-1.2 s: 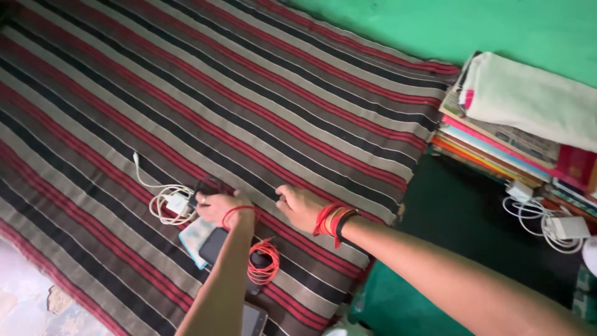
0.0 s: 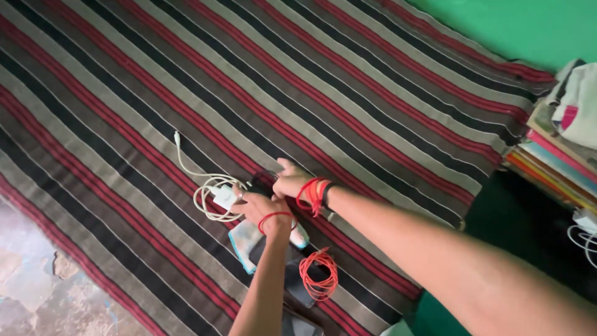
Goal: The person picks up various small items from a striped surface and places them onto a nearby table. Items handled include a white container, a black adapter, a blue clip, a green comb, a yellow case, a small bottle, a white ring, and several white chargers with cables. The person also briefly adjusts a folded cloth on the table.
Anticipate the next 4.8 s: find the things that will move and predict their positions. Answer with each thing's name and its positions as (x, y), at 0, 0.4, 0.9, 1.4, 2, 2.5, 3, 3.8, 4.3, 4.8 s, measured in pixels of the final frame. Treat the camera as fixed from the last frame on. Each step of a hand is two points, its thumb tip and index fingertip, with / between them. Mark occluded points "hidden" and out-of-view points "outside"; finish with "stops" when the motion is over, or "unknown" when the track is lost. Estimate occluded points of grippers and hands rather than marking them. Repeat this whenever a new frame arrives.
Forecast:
black power adapter with cable: (263, 185) (267, 186) (301, 176) (352, 181) (440, 198) (525, 229) (554, 227) (543, 219) (535, 221) (575, 224)
left hand: (272, 197)/(234, 184) (283, 193)/(251, 184) (307, 178)/(285, 164) (328, 166)/(337, 176) (420, 183)/(424, 190) (500, 216)/(492, 207) (532, 225)/(521, 220) (507, 226)/(495, 223) (496, 241)/(496, 232) (522, 227)/(524, 225)
right hand: (275, 190)/(280, 161) (260, 177)/(268, 169) (295, 166)/(296, 170) (363, 147)/(352, 171) (453, 169)/(446, 188) (514, 212)/(507, 207) (538, 225)/(530, 228) (538, 226)/(552, 212) (526, 233)/(535, 224) (545, 228)/(548, 223)

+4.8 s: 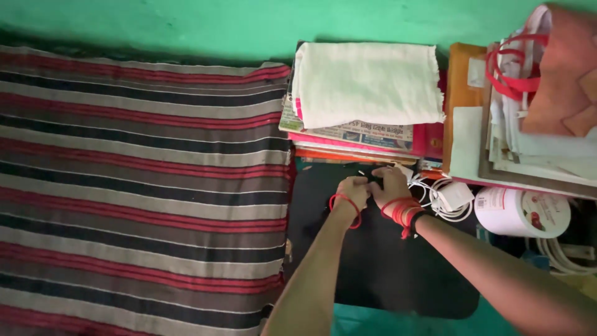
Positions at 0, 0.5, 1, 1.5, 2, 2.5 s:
black power adapter with cable: (374, 179) (358, 184) stops
left hand: (364, 186)/(368, 180) (319, 211)/(326, 202) (228, 254)/(231, 243) outside outside outside
right hand: (373, 182)/(375, 174) (324, 207)/(321, 205) (231, 250)/(232, 257) (159, 334)/(166, 328) outside/(147, 334) outside/(165, 329)

